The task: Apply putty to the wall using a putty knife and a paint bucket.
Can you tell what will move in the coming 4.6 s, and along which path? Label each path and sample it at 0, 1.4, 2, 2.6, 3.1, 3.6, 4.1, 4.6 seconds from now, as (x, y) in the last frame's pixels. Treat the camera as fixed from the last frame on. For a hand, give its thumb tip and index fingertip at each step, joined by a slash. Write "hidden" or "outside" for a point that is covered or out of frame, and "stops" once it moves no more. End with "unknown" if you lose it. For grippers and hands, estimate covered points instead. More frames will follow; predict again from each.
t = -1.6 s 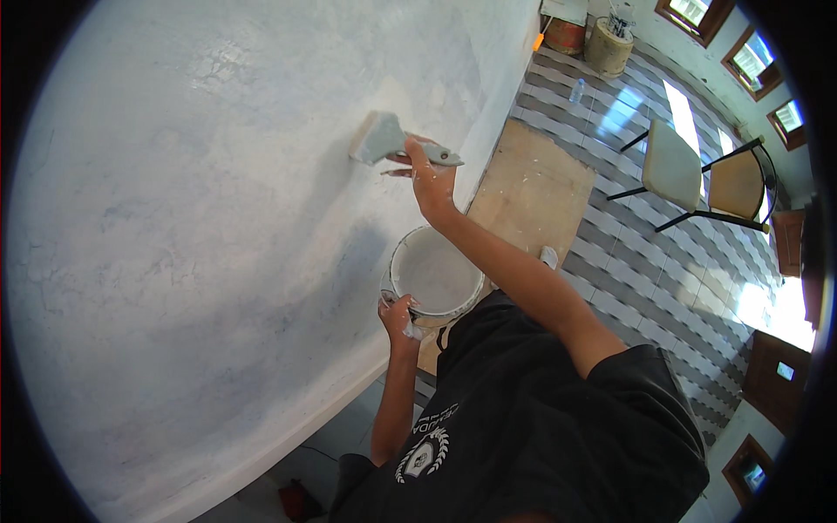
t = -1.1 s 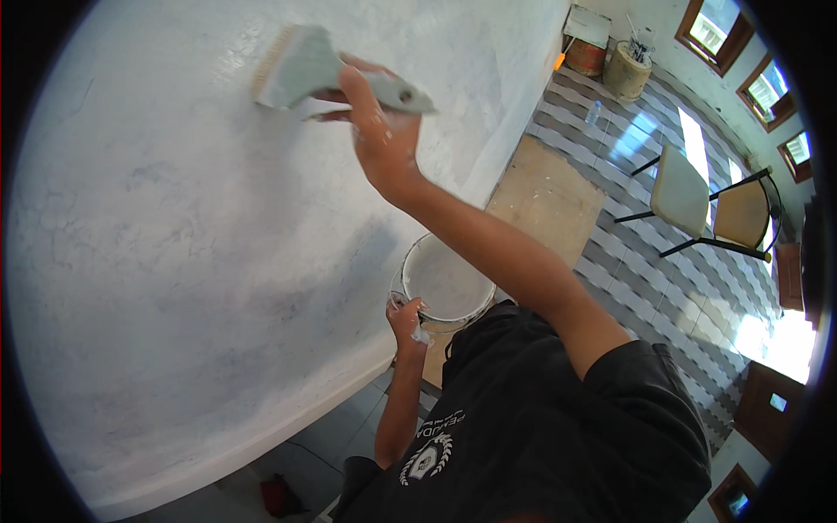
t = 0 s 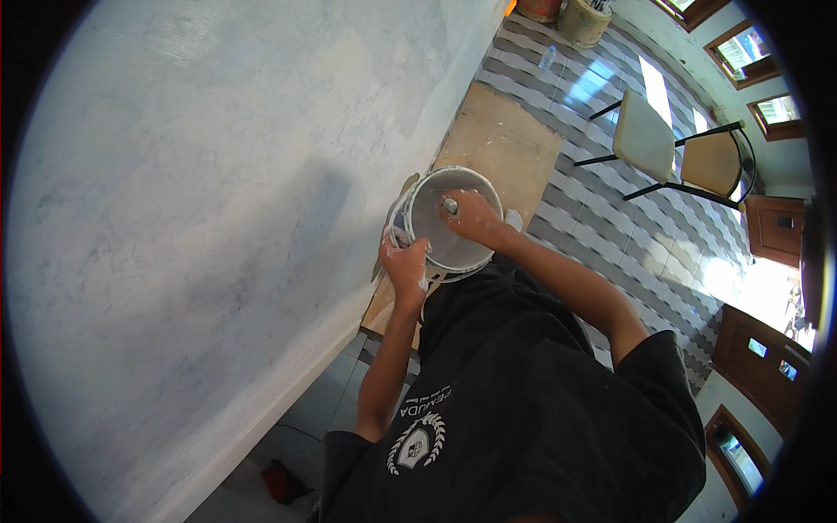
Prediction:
wide gray-green paintbrush: (449, 207) (498, 167) (493, 162) (488, 157) (453, 160) (421, 155) (422, 160) (424, 149)
paint bucket with blue label: (454, 222) (447, 173) (445, 164) (446, 179) (436, 196) (423, 205) (422, 205) (446, 206)
left hand: (420, 240)/(405, 238) (427, 194)/(415, 187) (423, 187)/(410, 181) (423, 199)/(413, 192) (416, 212)/(409, 208) (409, 219)/(400, 212) (407, 218)/(399, 211) (416, 223)/(409, 217)
right hand: (444, 212)/(442, 205) (511, 167)/(506, 163) (504, 169)/(502, 163) (502, 160)/(497, 156) (462, 157)/(453, 156) (429, 154)/(423, 152) (429, 161)/(424, 158) (411, 150)/(411, 146)

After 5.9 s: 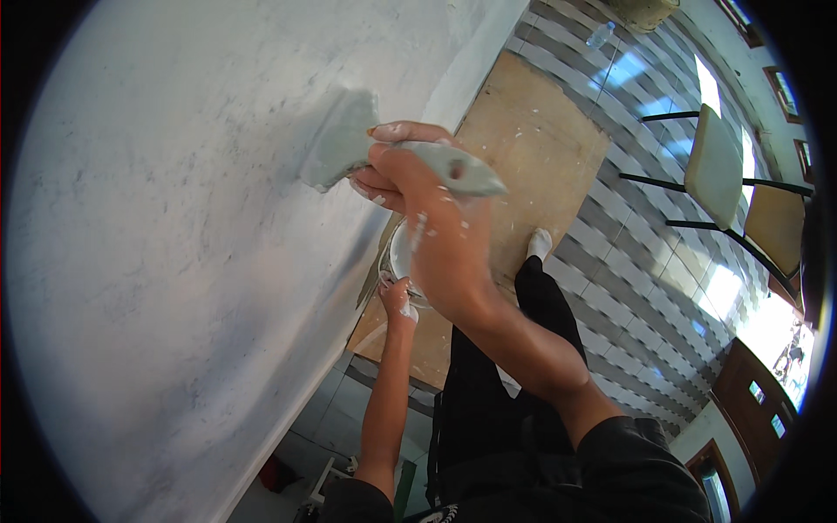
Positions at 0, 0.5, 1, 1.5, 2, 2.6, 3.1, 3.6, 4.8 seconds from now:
wide gray-green paintbrush: (379, 150) (409, 186) (380, 153) outside (405, 147) (373, 146) (429, 203) (366, 268) (437, 259)
paint bucket with blue label: (405, 252) (430, 262) (430, 263) (434, 263) (429, 282) (417, 288) (428, 291) (416, 280) (445, 259)
left hand: (408, 278)/(402, 271) (408, 286)/(399, 280) (409, 289)/(399, 282) (403, 293)/(392, 284) (400, 308)/(390, 304) (390, 318)/(381, 310) (410, 317)/(398, 316) (401, 309)/(390, 295) (421, 280)/(412, 271)
right hand: (392, 154)/(385, 140) (428, 193)/(423, 184) (384, 146)/(381, 144) outside (416, 146)/(416, 139) (412, 159)/(416, 147) (433, 210)/(435, 195) (395, 273)/(388, 250) (442, 260)/(439, 258)

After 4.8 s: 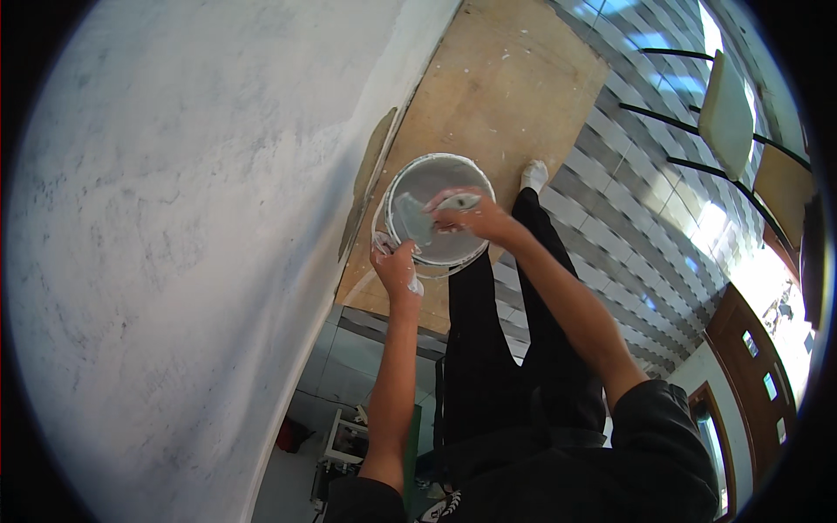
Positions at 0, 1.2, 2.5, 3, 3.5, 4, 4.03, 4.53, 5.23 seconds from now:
wide gray-green paintbrush: (430, 214) (375, 178) (392, 208) (327, 217) (385, 156) (289, 336) (291, 334) (328, 178) (382, 214)
paint bucket with blue label: (439, 212) (412, 193) (423, 212) (409, 222) (429, 218) (412, 226) (409, 227) (418, 228) (425, 236)
left hand: (413, 240)/(399, 231) (382, 220)/(369, 202) (392, 244)/(380, 237) (385, 246)/(370, 237) (398, 248)/(386, 236) (383, 255)/(374, 254) (379, 257)/(370, 255) (385, 258)/(376, 252) (387, 255)/(376, 250)
right hand: (437, 215)/(432, 213) (400, 189)/(388, 167) (398, 221)/(388, 207) (329, 237)/(315, 214) (386, 169)/(378, 156) (322, 341)/(301, 304) (327, 344)/(307, 307) (308, 188)/(299, 172) (371, 223)/(369, 204)

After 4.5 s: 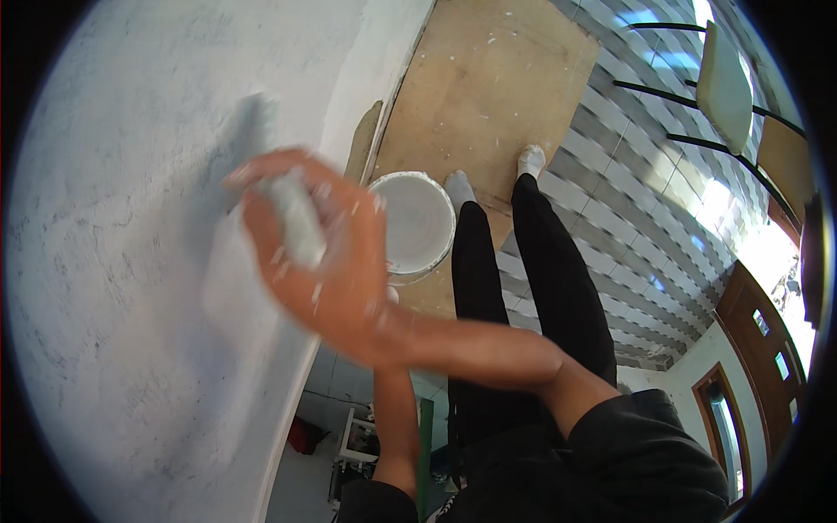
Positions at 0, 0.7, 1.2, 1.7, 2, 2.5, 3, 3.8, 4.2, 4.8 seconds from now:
wide gray-green paintbrush: (277, 190) (362, 215) (264, 326) (314, 270) (274, 252) outside hidden hidden hidden hidden
paint bucket with blue label: (408, 225) (418, 232) (407, 237) (411, 230) (410, 238) (425, 288) (420, 302) (383, 350) (382, 343) (387, 335)
left hand: (376, 259)/(366, 253) (379, 255)/(367, 251) (387, 270)/(374, 267) (376, 265)/(367, 259) (376, 261)/(363, 258) (396, 310)/(379, 310) (378, 333)/(361, 340) (369, 388)/(354, 389) (377, 385)/(365, 394) (380, 381)/(367, 386)
right hand: (257, 203)/(246, 187) (350, 227)/(348, 206) (265, 353)/(248, 326) (318, 298)/(306, 289) (275, 259)/(268, 253) unknown

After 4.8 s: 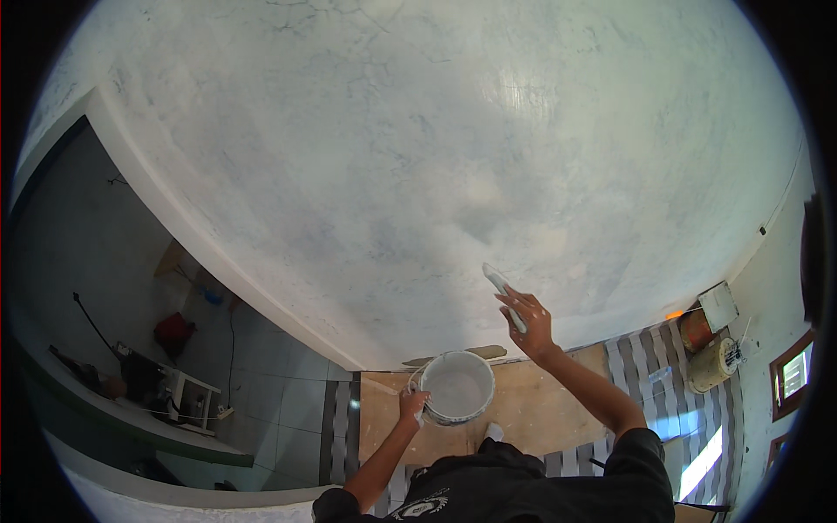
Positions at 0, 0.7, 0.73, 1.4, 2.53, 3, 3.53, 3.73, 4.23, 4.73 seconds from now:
wide gray-green paintbrush: (505, 295) (495, 367) (496, 368) (488, 373) (479, 308) (492, 241) (470, 160) (460, 145) (456, 122) (448, 127)
paint bucket with blue label: (458, 387) (469, 399) (469, 400) (461, 388) (459, 328) (459, 280) (432, 221) (418, 204) (415, 189) (417, 186)
left hand: (426, 394)/(418, 390) (440, 400)/(433, 399) (440, 400)/(433, 399) (433, 392)/(426, 387) (435, 333)/(428, 329) (430, 288)/(425, 283) (386, 205)/(386, 206) (373, 187)/(374, 188) (371, 171)/(370, 172) (370, 166)/(369, 169)
right hand: (505, 311)/(500, 297) (506, 355)/(498, 360) (506, 355)/(498, 361) (503, 361)/(496, 363) (487, 300)/(484, 304) (505, 230)/(495, 234) (475, 144)/(469, 150) (466, 130)/(462, 135) (460, 109)/(460, 115) (454, 112)/(453, 116)

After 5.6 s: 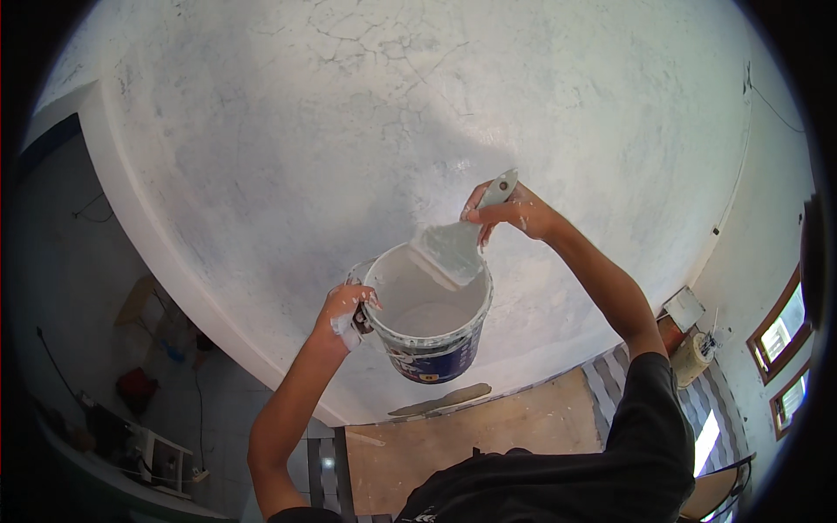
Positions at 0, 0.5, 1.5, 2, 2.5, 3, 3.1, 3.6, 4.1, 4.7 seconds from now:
wide gray-green paintbrush: (468, 231) (470, 239) (431, 90) (415, 21) (444, 53) outside outside outside outside (503, 13)
left hand: (369, 293)/(370, 294) (368, 294)/(370, 293) (365, 292)/(366, 296) (364, 299)/(366, 304) (366, 307)/(361, 301) (362, 311)/(358, 304) (362, 311)/(359, 305) (356, 314)/(351, 310) (351, 317)/(354, 317) (356, 322)/(346, 317)
right hand: (474, 219)/(470, 221) (479, 227)/(474, 225) (432, 83)/(431, 79) (403, 12)/(414, 11) (435, 49)/(436, 48) outside outside outside outside (516, 35)/(493, 12)

